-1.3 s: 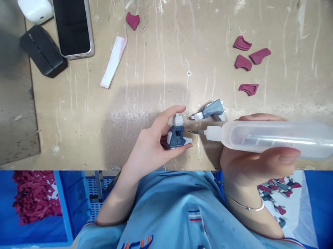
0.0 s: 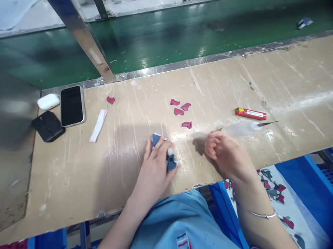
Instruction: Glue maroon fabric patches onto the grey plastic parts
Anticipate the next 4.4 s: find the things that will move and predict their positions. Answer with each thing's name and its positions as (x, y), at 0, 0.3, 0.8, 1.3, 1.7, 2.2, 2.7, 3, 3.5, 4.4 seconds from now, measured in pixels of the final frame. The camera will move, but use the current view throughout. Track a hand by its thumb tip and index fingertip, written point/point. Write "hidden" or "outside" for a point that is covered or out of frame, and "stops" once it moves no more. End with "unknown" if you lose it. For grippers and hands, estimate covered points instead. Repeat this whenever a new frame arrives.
grey and white plastic part: (171, 161) (138, 161) (153, 167) (153, 168) (153, 169) (150, 168) (145, 166) (147, 164) (147, 163) (153, 165)
grey and white plastic part: (156, 140) (133, 141) stops
maroon patch: (187, 125) (185, 124) (157, 173) (148, 169) (151, 169) (150, 171) (144, 167) (145, 165) (145, 164) hidden
left hand: (174, 161)/(175, 145) (149, 159)/(136, 141) (162, 171)/(151, 147) (160, 173)/(154, 148) (160, 173)/(154, 150) (161, 182)/(152, 147) (148, 170)/(146, 147) (150, 168)/(149, 147) (151, 165)/(147, 154) (156, 171)/(148, 155)
right hand: (220, 137)/(205, 137) (188, 125)/(186, 123) (165, 170)/(150, 170) (159, 175)/(143, 175) (160, 176)/(147, 177) (155, 174)/(150, 178) (155, 174)/(148, 169) (155, 172)/(150, 169) (156, 170)/(150, 169) (154, 170)/(151, 162)

